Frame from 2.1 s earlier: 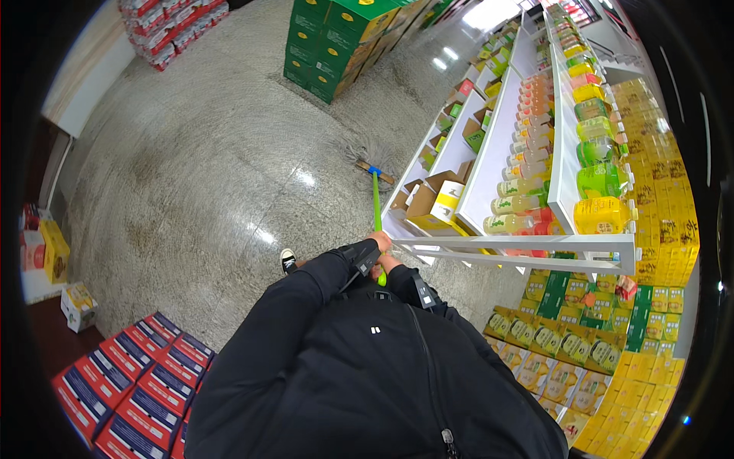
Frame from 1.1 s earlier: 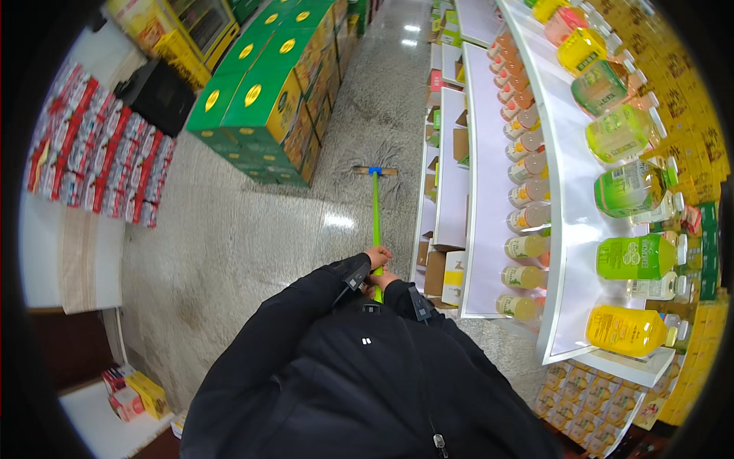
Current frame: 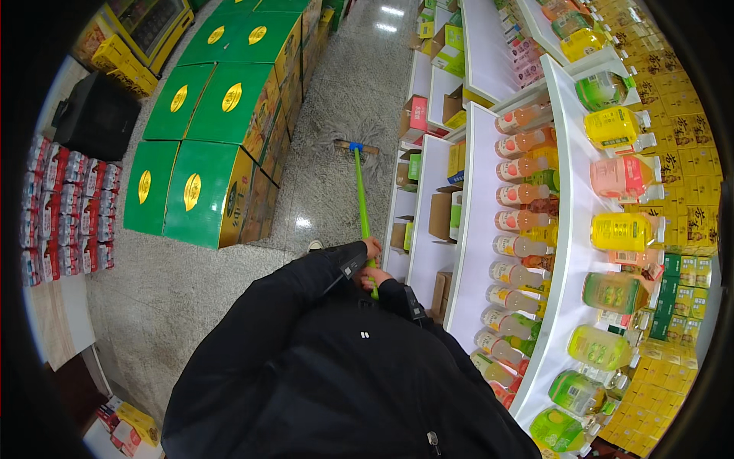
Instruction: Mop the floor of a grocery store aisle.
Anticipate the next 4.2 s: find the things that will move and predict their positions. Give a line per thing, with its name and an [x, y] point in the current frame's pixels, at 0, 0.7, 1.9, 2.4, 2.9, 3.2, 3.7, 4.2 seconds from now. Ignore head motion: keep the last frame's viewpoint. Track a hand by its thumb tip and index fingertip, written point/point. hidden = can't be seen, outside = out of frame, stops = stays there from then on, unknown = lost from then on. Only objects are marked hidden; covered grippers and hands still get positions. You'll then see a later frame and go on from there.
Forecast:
string mop with green handle: [361, 190] [392, 81] outside outside outside outside outside outside
left hand: [379, 253]/[382, 251] [389, 125]/[394, 127] [399, 23]/[402, 24] outside outside outside outside outside
right hand: [363, 268]/[366, 274] [379, 115]/[382, 118] [387, 10]/[391, 11] outside outside outside outside outside

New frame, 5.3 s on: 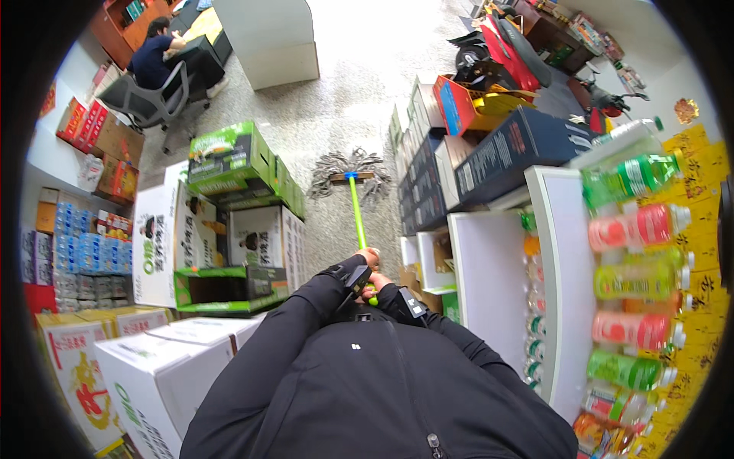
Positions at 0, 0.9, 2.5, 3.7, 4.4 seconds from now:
string mop with green handle: [357, 211] [348, 92] [333, 5] outside outside
left hand: [377, 258]/[380, 259] [371, 134]/[374, 133] [349, 29]/[350, 30] outside outside
right hand: [362, 277]/[366, 280] [359, 122]/[361, 124] [338, 3]/[338, 4] outside outside

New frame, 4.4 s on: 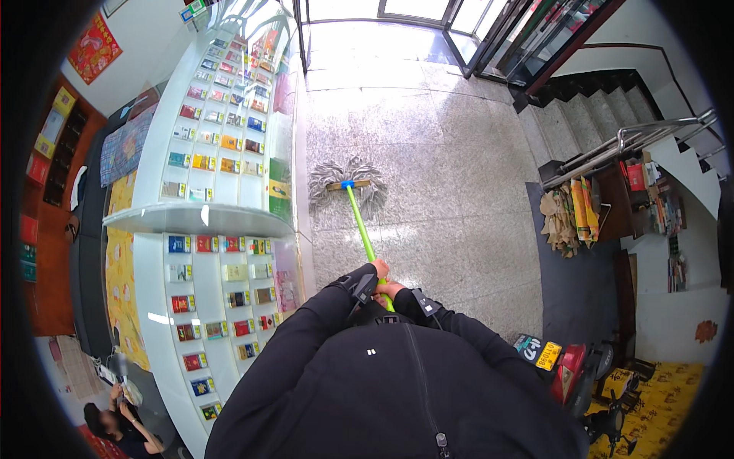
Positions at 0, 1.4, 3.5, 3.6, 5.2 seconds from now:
string mop with green handle: [359, 220] [349, 70] [449, 49] [450, 53] [481, 137]
left hand: [387, 274]/[389, 272] [375, 106]/[378, 108] [421, 81]/[422, 84] [420, 82]/[421, 85] [436, 113]/[435, 112]
right hand: [374, 290]/[374, 294] [367, 89]/[371, 91] [434, 29]/[430, 31] [432, 31]/[428, 33] [453, 96]/[450, 94]

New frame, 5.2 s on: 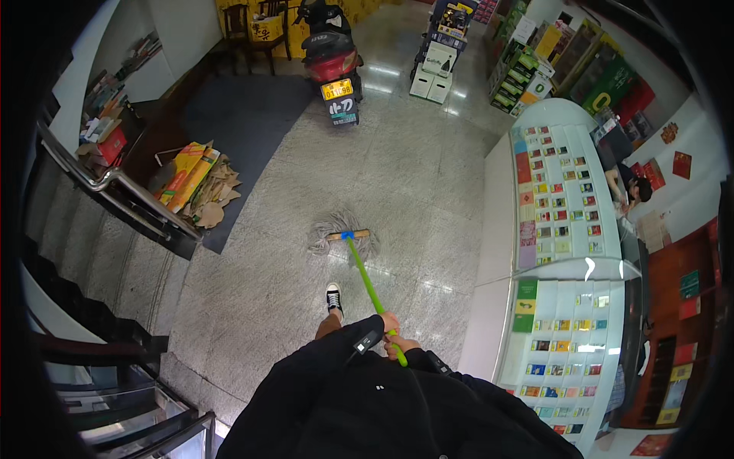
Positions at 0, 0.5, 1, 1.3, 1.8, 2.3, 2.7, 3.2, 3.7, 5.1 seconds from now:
string mop with green handle: [364, 273] [369, 187] [393, 126] [403, 107] [402, 75] [401, 56] [404, 41] [404, 34] [391, 26] [376, 5]
left hand: [398, 329]/[397, 331] [391, 247]/[394, 247] [402, 169]/[404, 170] [414, 147]/[416, 147] [424, 102]/[425, 104] [423, 75]/[423, 78] [418, 58]/[417, 60] [419, 49]/[418, 50] [410, 40]/[409, 39] [388, 12]/[387, 13]
right hand: [389, 335]/[388, 340] [377, 234]/[375, 240] [392, 154]/[392, 158] [406, 131]/[408, 135] [419, 88]/[418, 92] [417, 62]/[416, 65] [415, 47]/[415, 49] [417, 38]/[417, 40] [407, 28]/[406, 30] [386, 5]/[386, 5]

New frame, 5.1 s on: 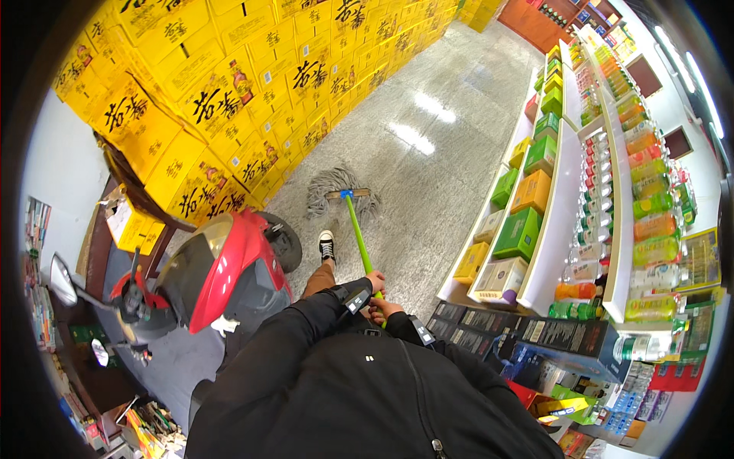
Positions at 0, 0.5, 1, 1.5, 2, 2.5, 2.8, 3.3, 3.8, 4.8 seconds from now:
string mop with green handle: [357, 231] [358, 141] [372, 97] [407, 63] [425, 51] [438, 34] [443, 30] [460, 21] [469, 17] [484, 7]
left hand: [384, 288]/[385, 279] [372, 194]/[377, 192] [377, 142]/[381, 142] [407, 95]/[409, 97] [424, 81]/[426, 82] [438, 57]/[440, 58] [443, 51]/[445, 52] [457, 36]/[458, 38] [469, 30]/[470, 31] [484, 15]/[482, 17]
right hand: [373, 299]/[373, 304] [361, 182]/[360, 187] [364, 122]/[366, 124] [403, 75]/[404, 77] [424, 58]/[425, 60] [437, 36]/[437, 38] [442, 30]/[441, 31] [457, 20]/[457, 21] [469, 19]/[468, 20] [482, 7]/[482, 7]

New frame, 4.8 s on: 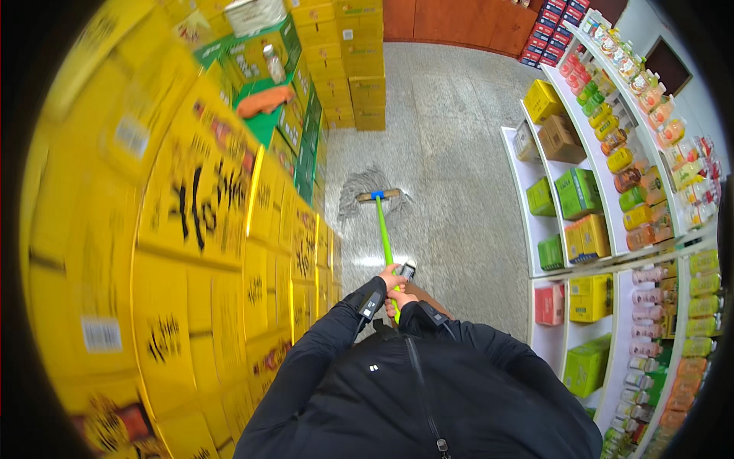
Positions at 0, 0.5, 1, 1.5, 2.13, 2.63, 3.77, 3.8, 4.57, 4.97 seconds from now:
string mop with green handle: [383, 231] [408, 159] [421, 102] [421, 68] [436, 33] [441, 26] [500, 20] [502, 19] [534, 30] [547, 30]
left hand: [406, 280]/[399, 265] [431, 210]/[436, 208] [441, 146]/[445, 145] [436, 102]/[441, 103] [444, 56]/[446, 58] [450, 49]/[451, 52] [493, 20]/[493, 24] [495, 17]/[496, 22] [530, 30]/[529, 32] [541, 28]/[540, 31]
right hand: [388, 293]/[390, 297] [428, 199]/[429, 204] [436, 120]/[435, 124] [428, 77]/[428, 79] [440, 38]/[441, 40] [450, 27]/[451, 28] [487, 21]/[486, 21] [491, 21]/[489, 21] [526, 31]/[523, 30] unknown

